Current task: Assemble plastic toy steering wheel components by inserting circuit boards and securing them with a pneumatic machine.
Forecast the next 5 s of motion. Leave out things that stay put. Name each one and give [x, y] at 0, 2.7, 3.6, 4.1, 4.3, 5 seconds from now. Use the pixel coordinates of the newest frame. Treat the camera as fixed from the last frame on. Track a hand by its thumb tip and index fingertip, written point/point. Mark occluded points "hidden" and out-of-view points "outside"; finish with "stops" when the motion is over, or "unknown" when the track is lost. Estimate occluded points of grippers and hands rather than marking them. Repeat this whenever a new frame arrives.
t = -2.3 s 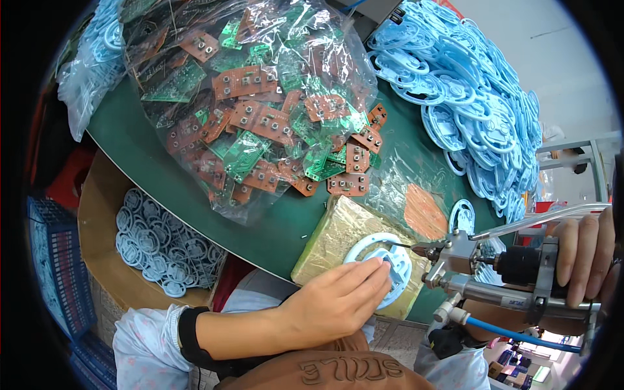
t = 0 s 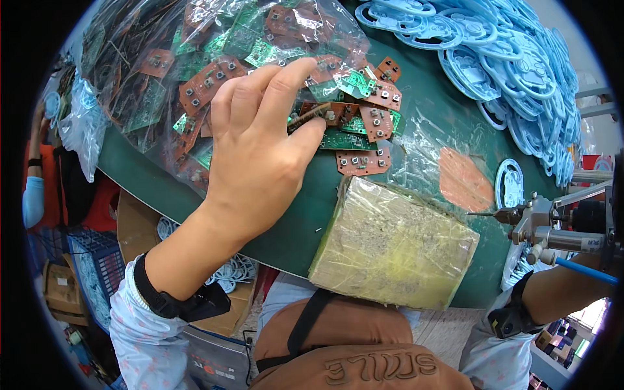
pneumatic screwdriver with blue hose: hidden [595, 226] [565, 85] stops
brown circuit board: [308, 117] [330, 173] [358, 249] [355, 244] [328, 230] [338, 251]
blue steering wheel back half: hidden hidden [547, 173] [417, 277] stops
left hand: [301, 144]/[311, 126] [321, 193]/[323, 169] [356, 279]/[363, 250] [339, 248]/[352, 239] [312, 237]/[318, 229] [325, 255]/[332, 247]

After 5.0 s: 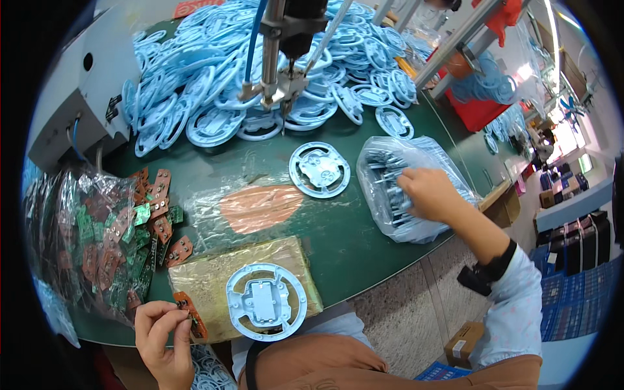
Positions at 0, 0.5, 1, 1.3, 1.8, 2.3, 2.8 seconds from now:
brown circuit board: [190, 314] [200, 306] [241, 316] [264, 321] [264, 322] [268, 299] [268, 298]
thin blue plastic rod: hidden hidden [362, 264] [354, 279] [332, 280] stops
bundle of blue plastic rods: [414, 190] [390, 206] [372, 209] stops
left hand: [185, 320]/[182, 313] [195, 315]/[191, 308] [235, 325]/[234, 314] [257, 331]/[257, 322] [261, 334]/[259, 321] [264, 316]/[265, 301] [274, 325]/[269, 300]
right hand: [412, 203]/[409, 193] [387, 243]/[379, 226] [381, 261]/[373, 256] [343, 290]/[335, 282] [325, 292]/[313, 285] stops

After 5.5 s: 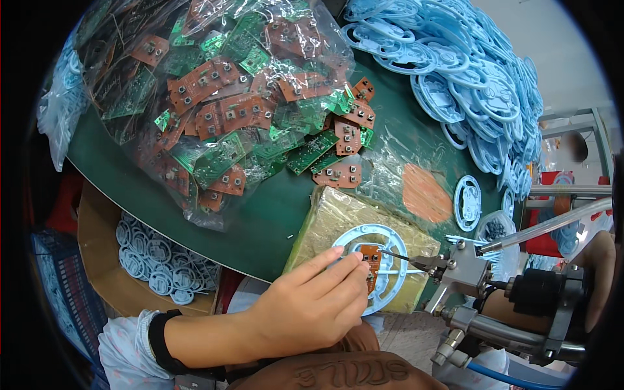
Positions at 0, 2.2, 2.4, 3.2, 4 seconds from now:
pneumatic screwdriver with blue hose: hidden hidden hidden [563, 265] [594, 123]
brown circuit board: [368, 267] [370, 257] [375, 256] [384, 271] [384, 271]
blue steering wheel back half: [369, 268] [372, 258] [376, 257] [381, 272] [381, 272]
thin blue plastic rod: [417, 272] [424, 272] [427, 270] [446, 270] hidden
blue steering wheel front cover: hidden hidden hidden [374, 33] [429, 263]
left hand: [356, 319]/[357, 285] [360, 307]/[364, 267] [363, 308]/[364, 269] [370, 56]/[373, 50] [396, 239]/[381, 244]

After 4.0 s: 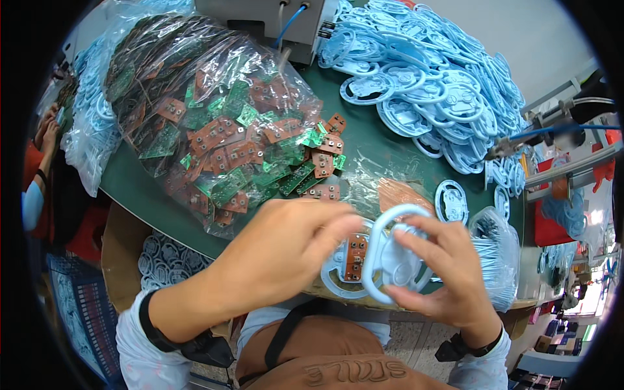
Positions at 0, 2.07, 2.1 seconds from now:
blue steering wheel back half: [353, 259] [348, 234] [348, 235]
blue steering wheel front cover: [400, 253] [347, 225] [346, 225]
left hand: [360, 231]/[355, 241] [337, 259]/[329, 210] [335, 261]/[329, 213]
right hand: [396, 282]/[402, 231] [365, 268]/[361, 249] [367, 267]/[362, 246]

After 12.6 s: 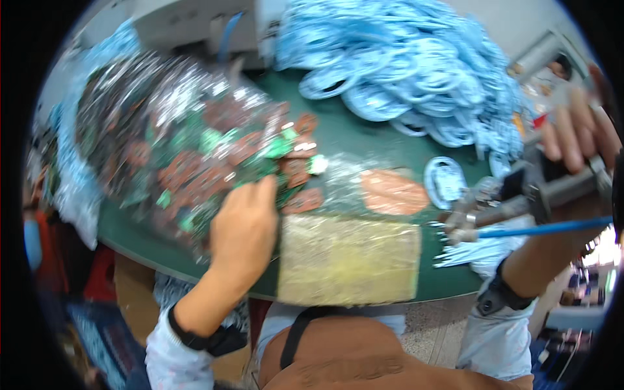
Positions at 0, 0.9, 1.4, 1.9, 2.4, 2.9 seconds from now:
pneumatic screwdriver with blue hose: [541, 190] [492, 82] stops
brown circuit board: hidden [309, 256] [306, 257] [284, 268] [340, 291] [337, 298]
blue steering wheel back half: hidden [491, 176] [384, 264] [341, 257] [346, 260] [354, 270]
thin blue plastic rod: hidden hidden hidden hidden [451, 248] [402, 272]
left hand: [263, 206]/[269, 186] [301, 271]/[305, 252] [299, 264]/[303, 255] [275, 270]/[273, 262] [330, 292]/[339, 282] [332, 303]/[346, 288]

